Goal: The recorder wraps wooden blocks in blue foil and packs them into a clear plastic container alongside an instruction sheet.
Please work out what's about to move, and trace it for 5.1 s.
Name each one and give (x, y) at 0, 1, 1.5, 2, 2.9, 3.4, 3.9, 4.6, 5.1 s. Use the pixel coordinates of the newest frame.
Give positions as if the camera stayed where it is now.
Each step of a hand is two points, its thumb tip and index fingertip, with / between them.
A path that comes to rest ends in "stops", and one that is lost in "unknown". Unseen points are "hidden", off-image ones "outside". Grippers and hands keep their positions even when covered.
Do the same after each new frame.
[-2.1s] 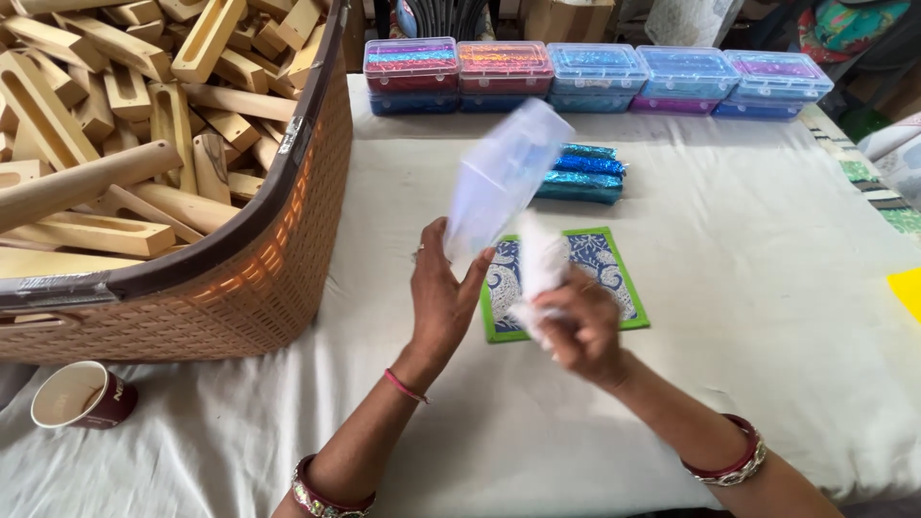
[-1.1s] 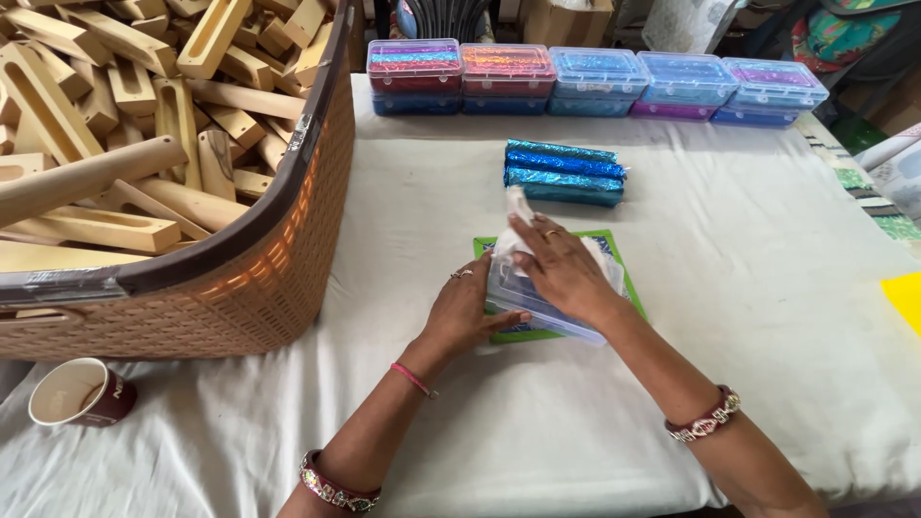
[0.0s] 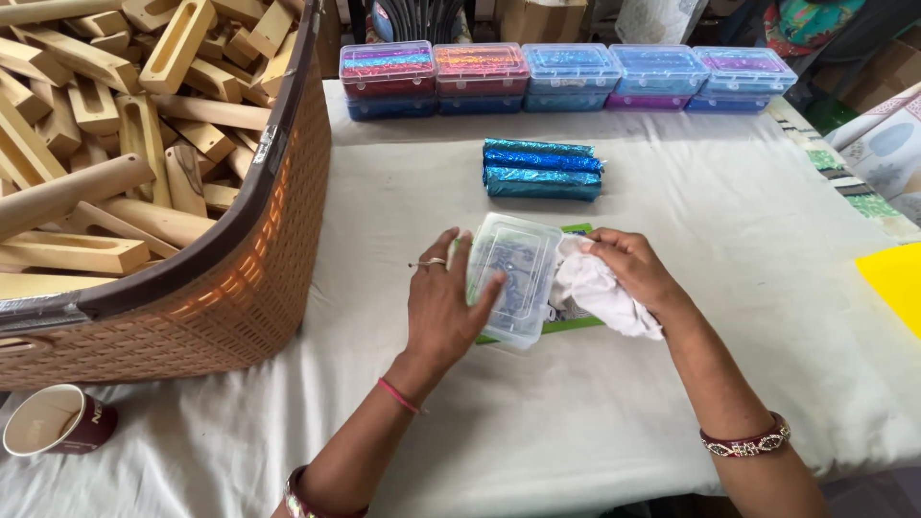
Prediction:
clear plastic hinged box: (512, 279) (514, 294) (532, 303) (542, 303) (531, 306) (527, 311) (534, 311) (536, 304) (524, 303)
white cloth: (599, 288) (546, 282) (495, 245) (539, 223) (557, 233) (556, 251) (509, 297) (473, 299) (533, 252)
left hand: (504, 274)/(462, 234) (413, 237)/(463, 241) (440, 244)/(488, 240) (449, 246)/(492, 232) (433, 244)/(473, 230) (453, 251)/(485, 228) (435, 241)/(475, 221) (429, 234)/(476, 226) (430, 242)/(468, 224)
right hand: (585, 253)/(571, 257) (552, 279)/(552, 258) (493, 281)/(494, 226) (534, 246)/(535, 211) (561, 263)/(542, 249) (546, 275)/(549, 244) (508, 316)/(491, 286) (500, 331)/(470, 322) (541, 277)/(530, 248)

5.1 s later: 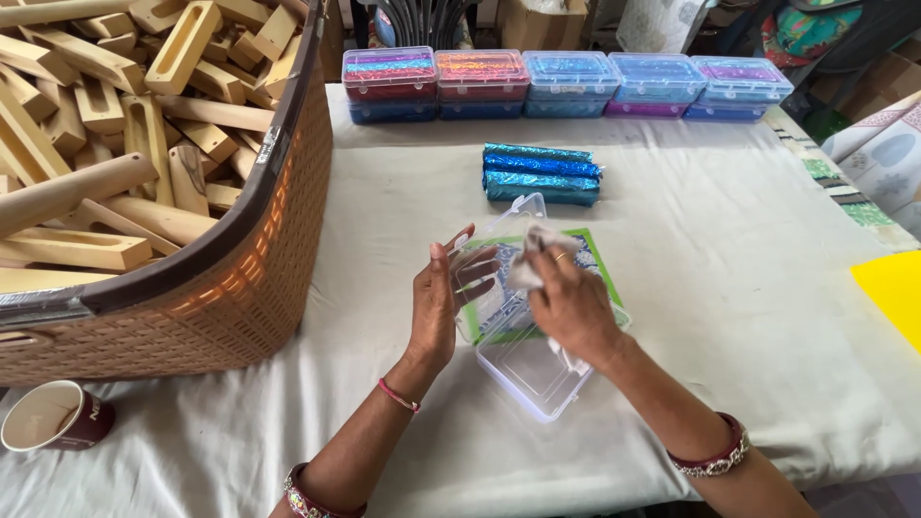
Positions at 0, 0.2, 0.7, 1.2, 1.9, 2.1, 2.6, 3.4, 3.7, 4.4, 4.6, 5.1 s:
clear plastic hinged box: (527, 309) (536, 302) (530, 317) (537, 305) (517, 302) (501, 277) (494, 263) (519, 278) (517, 272) (537, 276) (545, 278) (547, 274)
white cloth: (535, 259) (487, 310) (536, 263) (486, 347) (525, 301) (552, 287) (494, 300) (539, 307) (517, 311) (512, 316) (555, 327) (543, 324)
left hand: (435, 248)/(471, 231) (435, 248)/(473, 231) (448, 249)/(487, 235) (443, 247)/(481, 231) (488, 290)/(486, 289) (470, 267)/(472, 270) (460, 251)/(473, 246) (498, 291)/(497, 253) (488, 283)/(493, 262) (507, 297)/(510, 259) (514, 301)/(514, 261) (513, 305)/(514, 257)
right hand: (543, 284)/(532, 256) (498, 342)/(481, 309) (549, 270)/(537, 225) (503, 343)/(470, 314) (536, 296)/(512, 278) (565, 272)/(542, 248) (493, 351)/(459, 320) (535, 292)/(538, 275) (523, 290)/(517, 258) (522, 315)/(523, 309) (534, 285)/(536, 270) (517, 310)/(514, 285)

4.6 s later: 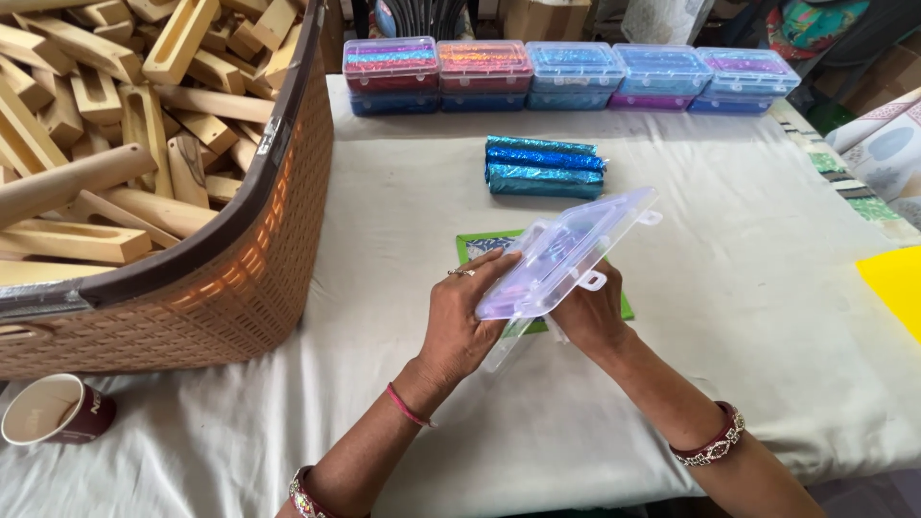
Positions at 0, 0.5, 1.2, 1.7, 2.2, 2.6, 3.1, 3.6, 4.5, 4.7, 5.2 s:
clear plastic hinged box: (550, 270) (552, 266) (517, 251) (516, 251) (533, 257) (536, 260) (537, 267) (537, 262) (528, 257) (512, 248) (526, 256)
white cloth: (558, 319) (547, 317) (530, 313) (530, 296) (541, 330) (546, 344) (516, 383) (562, 332) (553, 309) (551, 303) (565, 303)
left hand: (517, 294)/(518, 253) (517, 297)/(518, 249) (480, 259)/(498, 248) (480, 259)/(495, 252) (501, 277)/(503, 243) (508, 285)/(513, 249) (505, 283)/(513, 246) (503, 293)/(516, 249) (503, 277)/(505, 241) (488, 266)/(493, 237) (498, 276)/(498, 237)
right hand: (537, 278)/(539, 263) (520, 303)/(517, 278) (520, 287)/(520, 251) (521, 287)/(515, 245) (525, 278)/(527, 242) (534, 281)/(540, 275) (499, 349)/(480, 315) (543, 302)/(540, 298) (520, 286)/(514, 260) (497, 326)/(476, 297) (529, 284)/(524, 260)

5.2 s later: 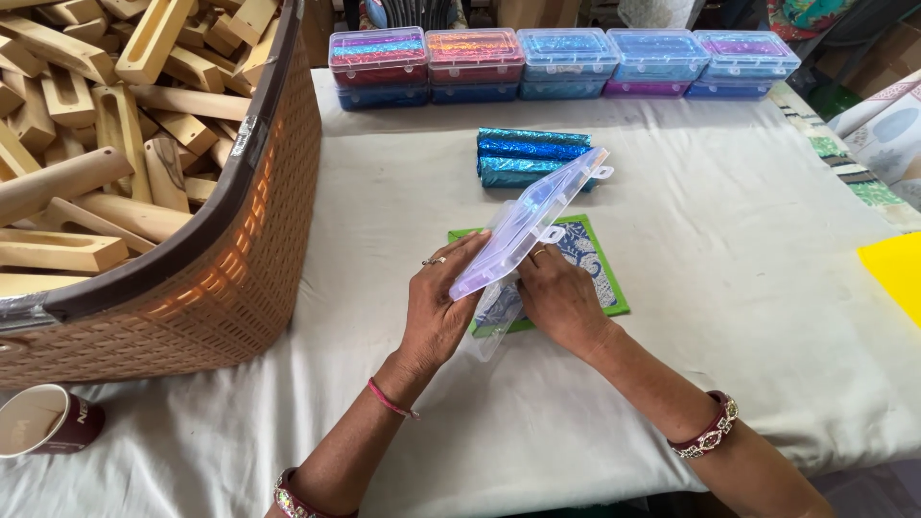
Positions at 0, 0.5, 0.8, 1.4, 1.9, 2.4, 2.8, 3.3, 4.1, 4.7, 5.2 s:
clear plastic hinged box: (518, 252) (534, 253) (549, 263) (520, 255) (478, 247) (438, 231) (467, 229) (444, 231) (474, 243) (478, 241) (479, 231)
white cloth: (559, 298) (573, 298) (549, 299) (572, 297) (581, 260) (572, 273) (568, 257) (533, 279) (548, 242) (525, 259) (540, 297)
left hand: (490, 272)/(489, 233) (504, 285)/(503, 238) (508, 291)/(508, 240) (495, 275)/(491, 234) (417, 231)/(459, 232) (378, 224)/(417, 227) (422, 243)/(446, 243) (409, 250)/(436, 249) (444, 258)/(469, 271) (449, 255)/(480, 278) (446, 265)/(467, 271)
right hand: (523, 279)/(517, 255) (511, 317)/(507, 300) (502, 359)/(483, 342) (518, 321)/(508, 303) (570, 241)/(554, 230) (560, 256)/(545, 247) (560, 237)/(552, 218) (516, 275)/(514, 239) (516, 276)/(534, 226) (514, 282)/(484, 258) (476, 328)/(457, 312)

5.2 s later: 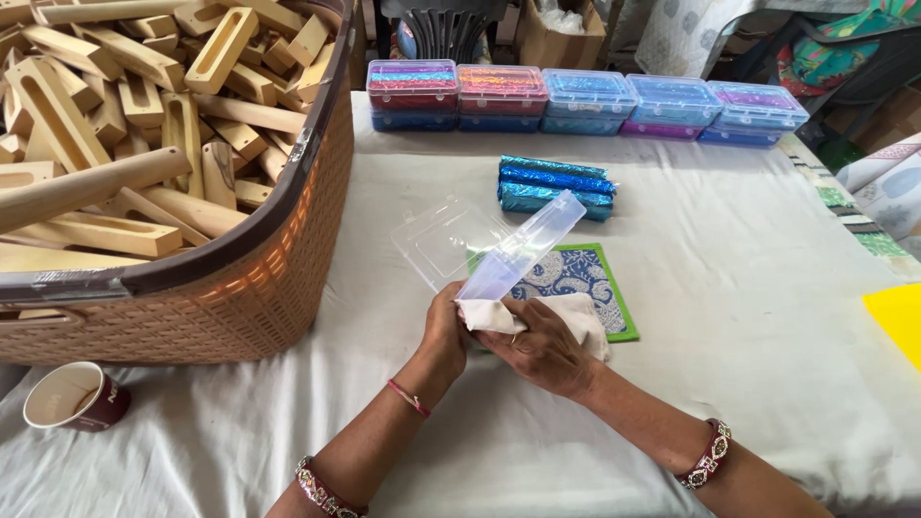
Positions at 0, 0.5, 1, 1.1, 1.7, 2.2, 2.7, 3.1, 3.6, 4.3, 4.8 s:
clear plastic hinged box: (497, 250) (508, 250) (503, 249) (506, 250) (528, 263) (547, 299) (535, 313) (516, 310) (514, 296) (513, 293) (525, 271)
white cloth: (554, 317) (531, 299) (582, 254) (585, 257) (562, 303) (531, 306) (559, 318) (595, 306) (796, 299) stops
left hand: (463, 280)/(482, 289) (465, 285)/(489, 289) (476, 291)/(507, 293) (476, 291)/(505, 293) (476, 269)/(487, 289) (500, 283)/(500, 279) (487, 281)/(482, 278) (470, 286)/(471, 283) (452, 266)/(450, 275) (453, 262)/(449, 285) (471, 277)/(458, 257)
right hand: (491, 342)/(474, 325) (510, 318)/(484, 308) (552, 278)/(559, 229) (557, 275)/(570, 222) (560, 279)/(552, 260) (542, 299)/(522, 278) (558, 292)/(537, 269) (607, 278)/(582, 266) (814, 271)/(837, 247) (572, 254)/(553, 261) (574, 230)/(565, 244)

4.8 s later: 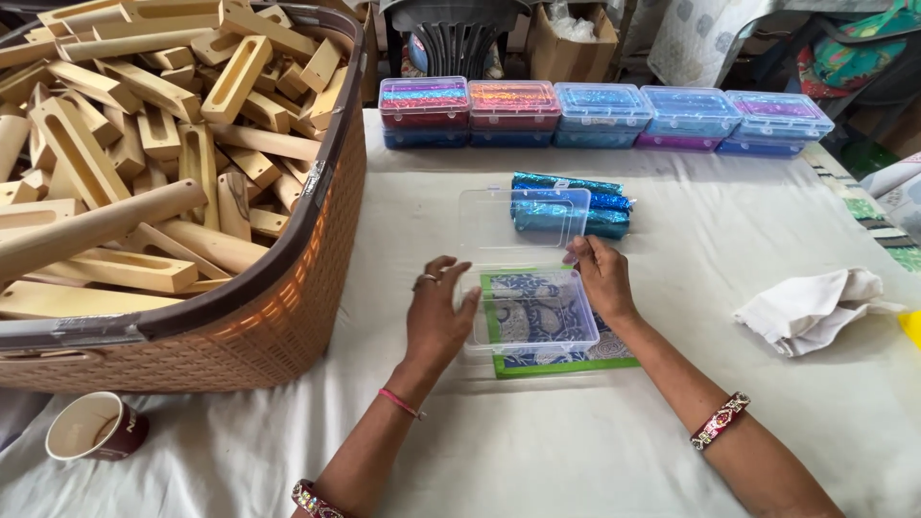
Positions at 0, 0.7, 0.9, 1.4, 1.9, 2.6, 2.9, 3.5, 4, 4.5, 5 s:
clear plastic hinged box: (528, 281) (524, 279) (524, 280) (524, 280) (524, 281) (522, 279) (522, 278) (524, 278) (520, 283) (510, 275) (518, 275)
teal foil-wrapped block: (570, 220) (574, 210) (570, 207) (565, 207) (566, 214) (585, 223) (639, 234) (495, 285) (484, 276) (484, 275) (493, 270)
right hand: (575, 238)/(568, 252) (589, 229)/(591, 211) (569, 234)/(573, 208) (574, 236)/(576, 211) (579, 244)/(578, 218) (592, 239)/(600, 216) (650, 248)/(643, 232) (533, 307)/(525, 280) (522, 299)/(522, 270) (518, 298)/(509, 269) (566, 289)/(561, 252)

